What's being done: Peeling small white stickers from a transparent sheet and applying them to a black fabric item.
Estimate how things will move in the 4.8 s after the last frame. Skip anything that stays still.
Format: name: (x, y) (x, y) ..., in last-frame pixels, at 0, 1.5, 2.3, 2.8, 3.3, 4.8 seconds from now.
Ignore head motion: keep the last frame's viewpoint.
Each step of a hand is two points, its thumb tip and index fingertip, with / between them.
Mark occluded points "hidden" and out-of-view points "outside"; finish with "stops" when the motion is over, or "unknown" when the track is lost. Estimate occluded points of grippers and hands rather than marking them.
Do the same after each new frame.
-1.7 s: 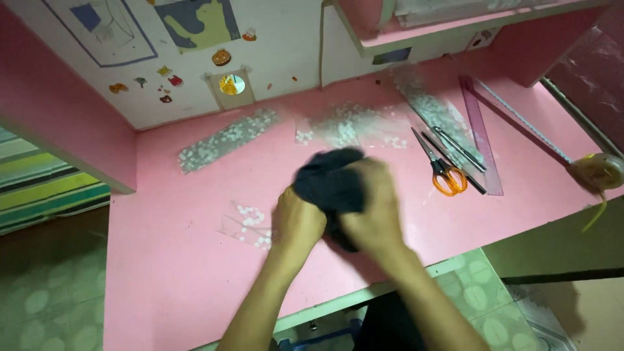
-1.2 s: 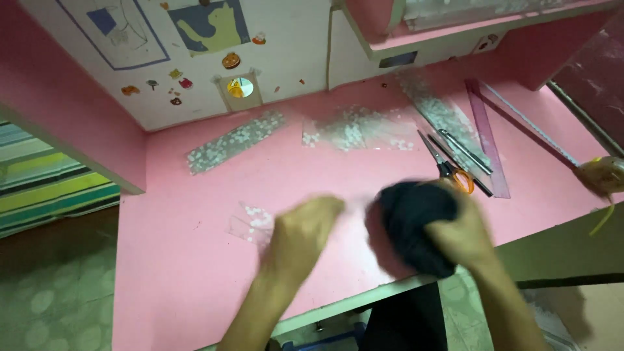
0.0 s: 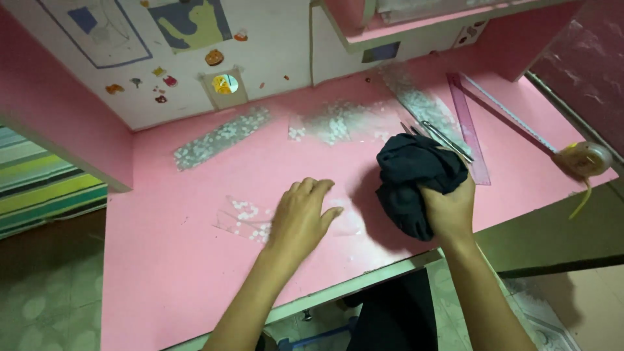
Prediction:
black cloth: (414, 180) (347, 221) (231, 214) (348, 207) (216, 334) (321, 185)
clear sheet with white dots: (246, 219) (246, 219) (189, 218) (153, 218) (157, 227) (243, 261)
left hand: (335, 214)/(333, 189) (263, 161)/(252, 140) (204, 222)/(207, 209) (145, 233)/(141, 209) (162, 249)/(167, 239) (257, 229)/(256, 217)
right hand: (397, 188)/(399, 149) (363, 234)/(352, 212) (241, 251)/(230, 216) (348, 212)/(335, 180) outside/(206, 335) (288, 182)/(290, 153)

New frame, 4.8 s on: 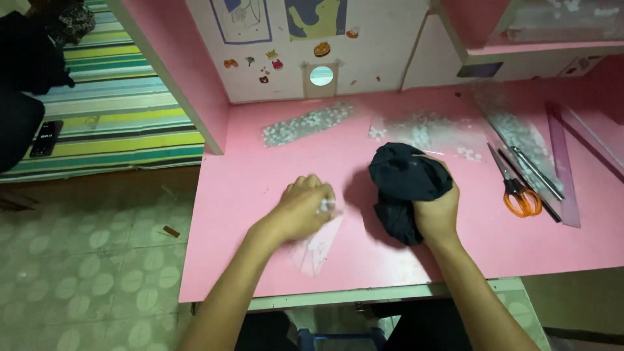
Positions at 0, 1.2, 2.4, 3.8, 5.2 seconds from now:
black cloth: (406, 185) (262, 287) (342, 222) (334, 216) (339, 194)
clear sheet with white dots: (317, 239) (271, 149) (407, 144) hidden hidden
left hand: (329, 214)/(328, 203) (250, 157)/(243, 150) (380, 130)/(385, 125) (271, 155)/(289, 151) (290, 201)/(289, 184)
right hand: (372, 176)/(382, 149) (273, 313)/(248, 281) (341, 230)/(334, 208) (341, 225)/(336, 203) (324, 228)/(314, 202)

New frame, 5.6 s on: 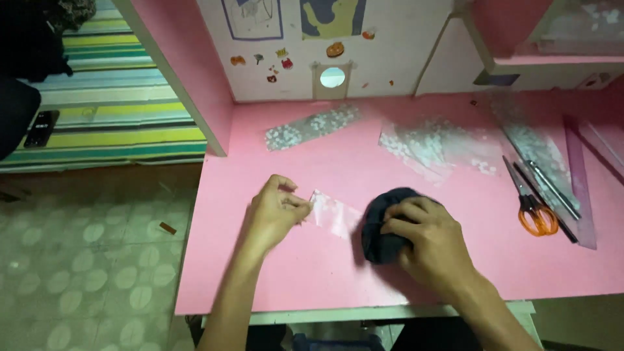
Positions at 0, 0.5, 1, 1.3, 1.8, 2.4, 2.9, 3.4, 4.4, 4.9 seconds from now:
black cloth: (388, 224) (380, 227) (394, 230) (397, 232) (377, 225) (446, 244) (433, 227) (358, 221) (407, 226) (415, 235)
clear sheet with white dots: (335, 214) (326, 210) (333, 245) (339, 246) (335, 253) (332, 263) (339, 260) (331, 247) (316, 224) (297, 220)
left hand: (310, 207)/(297, 193) (304, 205)/(293, 190) (300, 234)/(285, 218) (336, 246)/(326, 225) (311, 241)/(317, 225) (331, 332)/(318, 282) (310, 279)/(312, 276) (291, 220)/(282, 203) (296, 218)/(279, 213) (264, 223)/(250, 216)
right hand: (406, 253)/(380, 233) (373, 260)/(356, 241) (400, 259)/(380, 244) (415, 254)/(388, 231) (328, 257)/(329, 234) (414, 252)/(407, 237) (438, 217)/(429, 198) (314, 238)/(298, 217) (346, 245)/(344, 236) (369, 241)/(379, 206)

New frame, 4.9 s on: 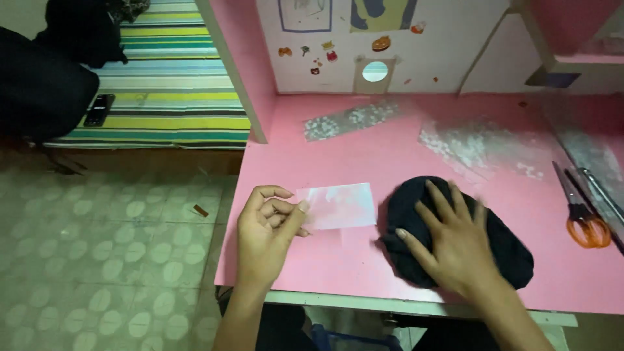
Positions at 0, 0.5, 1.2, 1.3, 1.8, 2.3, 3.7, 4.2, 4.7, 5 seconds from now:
black cloth: (450, 234) (358, 262) (442, 259) (442, 256) (442, 252) (445, 252) (423, 250) stops
clear sheet with white dots: (337, 206) (346, 211) (467, 151) hidden hidden hidden hidden hidden hidden hidden
clear sheet with white dots: hidden hidden hidden hidden (358, 119) (338, 82) (368, 164) (339, 129) (294, 126) (320, 186)
clear sheet with white dots: hidden hidden hidden hidden hidden hidden (375, 146) (395, 130) (362, 110) (331, 106)
left hand: (304, 207)/(291, 200) (312, 204)/(302, 195) (438, 131)/(442, 130) (411, 123)/(422, 121) (348, 123)/(344, 115) (321, 99)/(321, 95) (371, 139)/(377, 144) (338, 126)/(346, 127) (302, 133)/(289, 121) (293, 178)/(298, 177)
right hand: (403, 236)/(415, 203) (301, 299)/(286, 268) (416, 247)/(412, 238) (415, 247)/(411, 238) (413, 246)/(408, 237) (413, 245)/(409, 235) (380, 142)/(386, 141) (406, 130)/(409, 135) (382, 117)/(389, 115) (379, 246)/(391, 197)

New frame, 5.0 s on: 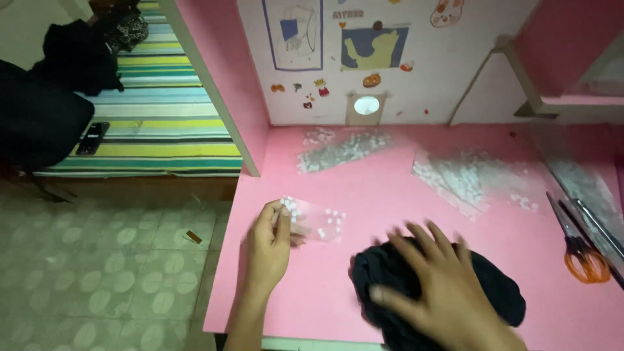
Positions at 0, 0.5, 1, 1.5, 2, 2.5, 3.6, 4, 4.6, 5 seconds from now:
black cloth: (424, 288) (482, 236) (343, 236) (410, 285) (371, 277) (421, 286) (423, 287) (433, 270) (382, 283) (404, 252)
clear sheet with white dots: (314, 220) (355, 242) (355, 243) (355, 246) (346, 235) (342, 266) (343, 265) (358, 236) (353, 236) (291, 194)
left hand: (287, 213)/(292, 211) (338, 223)/(344, 224) (312, 231)/(327, 211) (336, 222)/(327, 215) (332, 220)/(327, 210) (318, 266)/(304, 264) (356, 251)/(358, 243) (340, 217)/(352, 205) (335, 210)/(334, 210) (251, 202)/(246, 185)
right hand: (375, 285)/(386, 232) (529, 226)/(507, 189) (337, 249)/(336, 218) (418, 297)/(410, 267) (355, 314)/(355, 277) (413, 317)/(417, 289) (410, 316)/(420, 294) (435, 285)/(436, 260) (383, 315)/(372, 277) (383, 274)/(389, 239)

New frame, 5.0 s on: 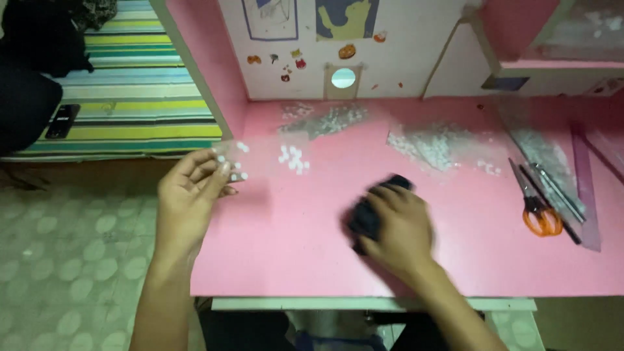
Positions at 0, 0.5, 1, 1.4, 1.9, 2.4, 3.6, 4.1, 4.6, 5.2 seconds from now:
black cloth: (375, 213) (321, 292) (321, 206) (341, 179) (374, 172) (376, 189) (327, 217) (376, 245) (375, 241) (376, 234)
clear sheet with white dots: (265, 159) (316, 190) (318, 214) (319, 232) (318, 227) (324, 229) (307, 196) (405, 141) hidden hidden
clear sheet with white dots: (298, 111) (298, 111) (298, 111) (298, 111) (298, 111) (298, 111) (298, 111) (298, 111) (308, 102) (321, 89)
left hand: (226, 167)/(220, 151) (285, 216)/(292, 205) (309, 240)/(314, 247) (310, 249)/(318, 245) (335, 270)/(327, 254) (308, 206)/(306, 198) (299, 186)/(299, 194) (375, 139)/(378, 130) (309, 111)/(306, 104) (299, 95)/(300, 115)
right hand: (356, 234)/(361, 201) (324, 330)/(302, 291) (325, 218)/(312, 195) (342, 191)/(331, 161) (384, 181)/(374, 152) (372, 212)/(370, 176) (326, 239)/(319, 217) (379, 264)/(370, 247) (377, 258)/(367, 242) (373, 260)/(365, 230)

